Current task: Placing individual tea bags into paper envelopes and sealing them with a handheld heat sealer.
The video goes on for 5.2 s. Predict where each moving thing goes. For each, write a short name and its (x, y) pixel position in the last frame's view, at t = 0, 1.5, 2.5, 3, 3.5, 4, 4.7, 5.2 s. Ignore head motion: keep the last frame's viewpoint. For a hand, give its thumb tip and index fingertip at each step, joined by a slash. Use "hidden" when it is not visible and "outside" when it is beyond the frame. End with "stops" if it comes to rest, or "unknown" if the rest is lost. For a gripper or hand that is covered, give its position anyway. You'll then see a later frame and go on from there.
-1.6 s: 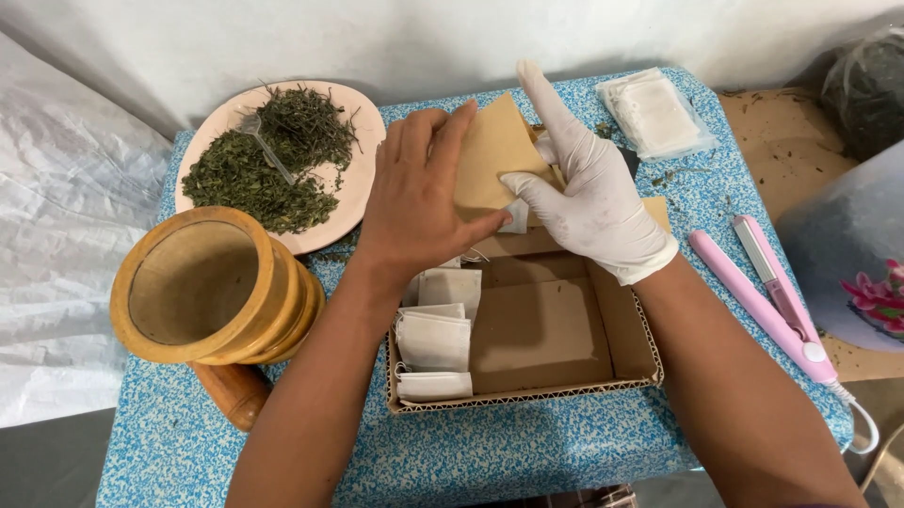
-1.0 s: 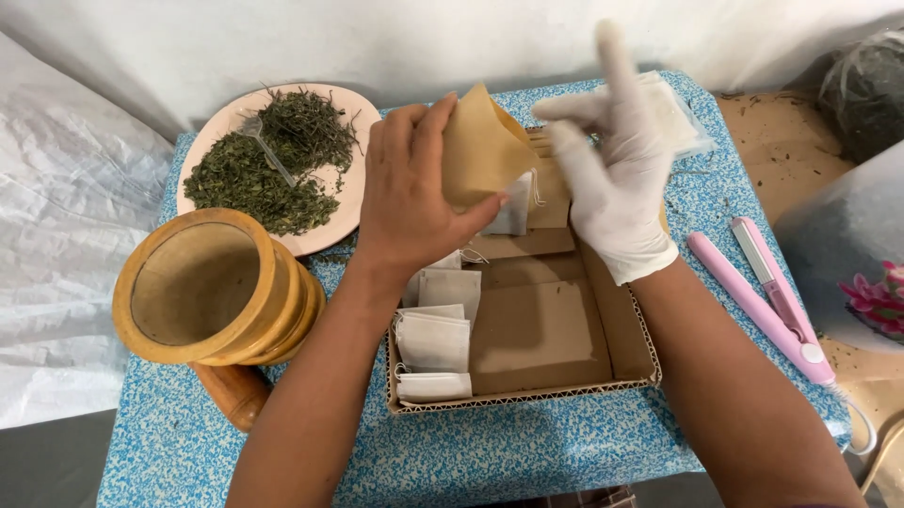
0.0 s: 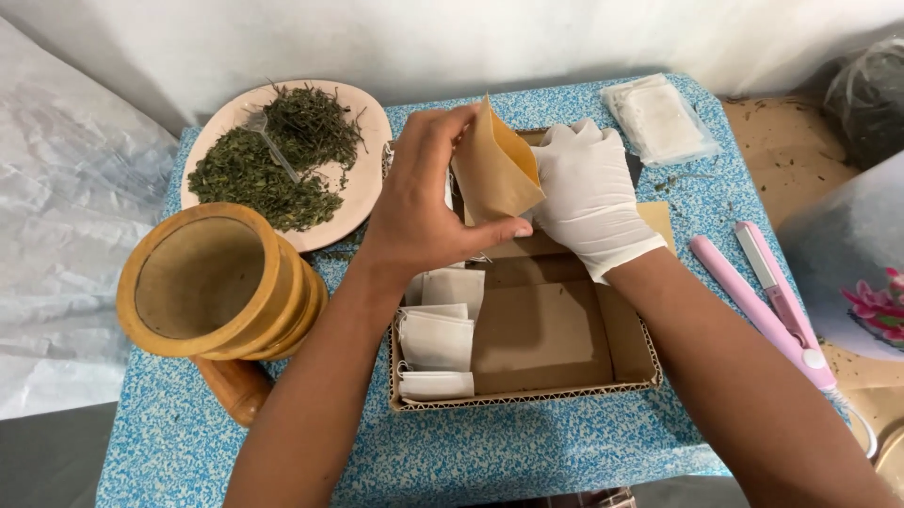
brown paper envelope: (494, 169) (500, 183) (503, 189) (507, 191) (508, 191) (506, 187) (500, 182) (497, 187)
white tea bag: hidden (553, 141) (562, 126) (559, 123) (559, 121) (552, 120) (533, 135) (524, 147)
left hand: (530, 231)/(482, 110) (533, 241)/(491, 133) (517, 244)/(489, 147) (527, 256)/(495, 146) (525, 253)/(494, 148) (530, 245)/(487, 141) stops
right hand: (543, 189)/(546, 187) (559, 125)/(569, 41) (563, 145)/(592, 88) (539, 155)/(564, 104) (532, 155)/(559, 126) (538, 158)/(545, 137) (523, 185)/(530, 134) (517, 192)/(527, 115)

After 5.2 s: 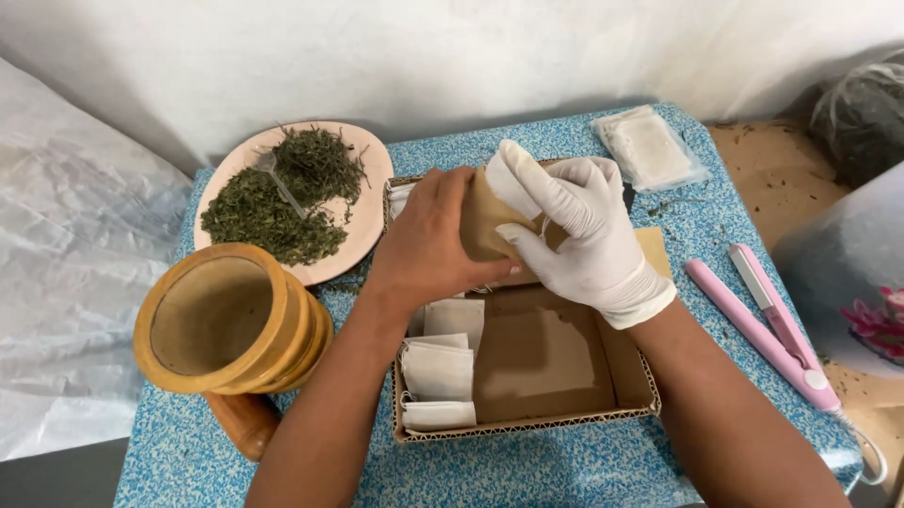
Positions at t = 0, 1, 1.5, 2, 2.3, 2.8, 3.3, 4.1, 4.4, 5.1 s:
white tea bag: (511, 183) (515, 202) (510, 195) hidden hidden hidden hidden hidden hidden hidden
right hand: (507, 225)/(511, 156) (504, 232)/(508, 134) (509, 220)/(495, 104) (501, 196)/(516, 98) (502, 196)/(512, 119) (507, 198)/(532, 105) (503, 212)/(515, 128) (500, 210)/(513, 131) (502, 209)/(510, 135) (506, 208)/(518, 132)

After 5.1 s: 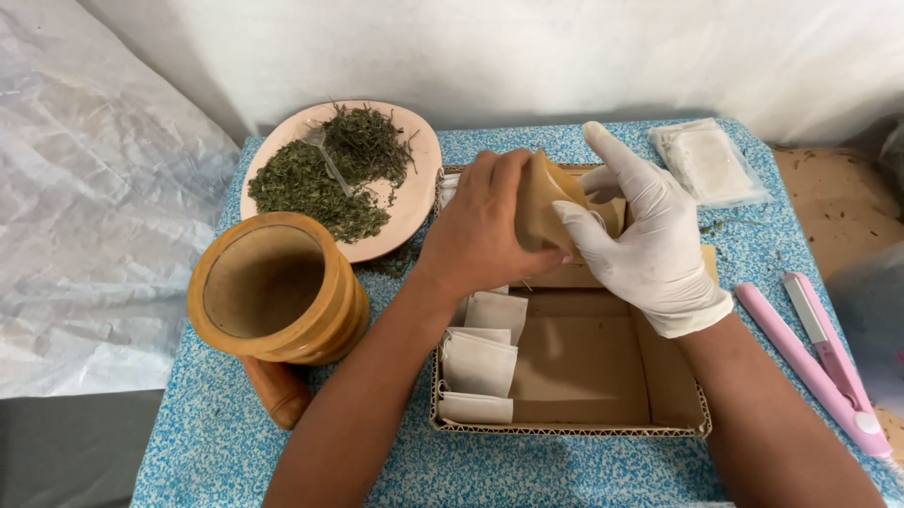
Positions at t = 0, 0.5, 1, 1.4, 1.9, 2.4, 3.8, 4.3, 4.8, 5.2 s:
right hand: (569, 206)/(595, 129) (638, 175)/(632, 187) (558, 225)/(567, 156) (553, 219)/(550, 179) (551, 229)/(550, 181) (545, 223)/(554, 175) (549, 220)/(548, 181) (550, 219)/(553, 182) (549, 223)/(550, 188) (549, 223)/(548, 194)

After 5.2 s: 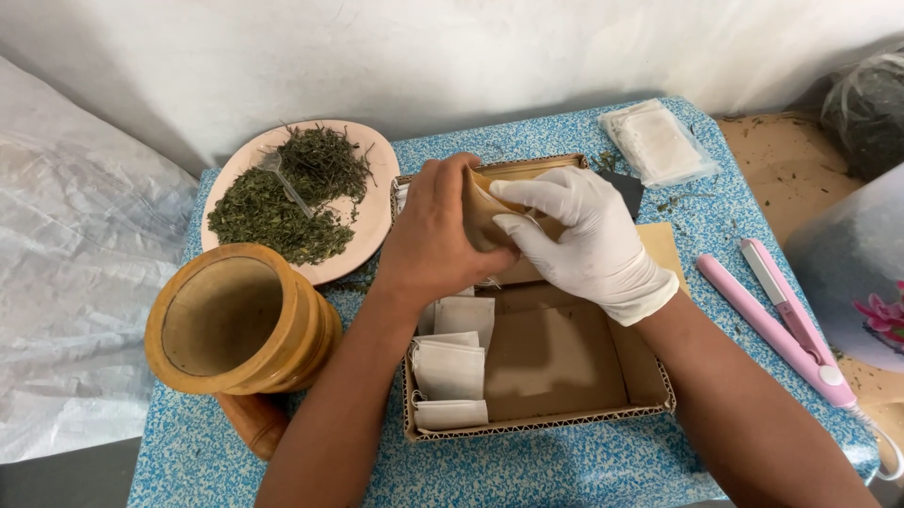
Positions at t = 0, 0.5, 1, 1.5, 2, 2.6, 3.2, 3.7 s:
left hand: (516, 254)/(475, 160) (521, 261)/(485, 165) (521, 265)/(481, 169) (511, 258)/(478, 169) (515, 263)/(483, 174) (510, 262)/(480, 169) (509, 261)/(480, 173) (525, 267)/(487, 176)
right hand: (502, 222)/(495, 194) (499, 231)/(494, 211) (497, 231)/(498, 207) (497, 233)/(500, 209) (498, 234)/(499, 212) (500, 233)/(502, 212) (498, 231)/(502, 210) (501, 235)/(503, 236)

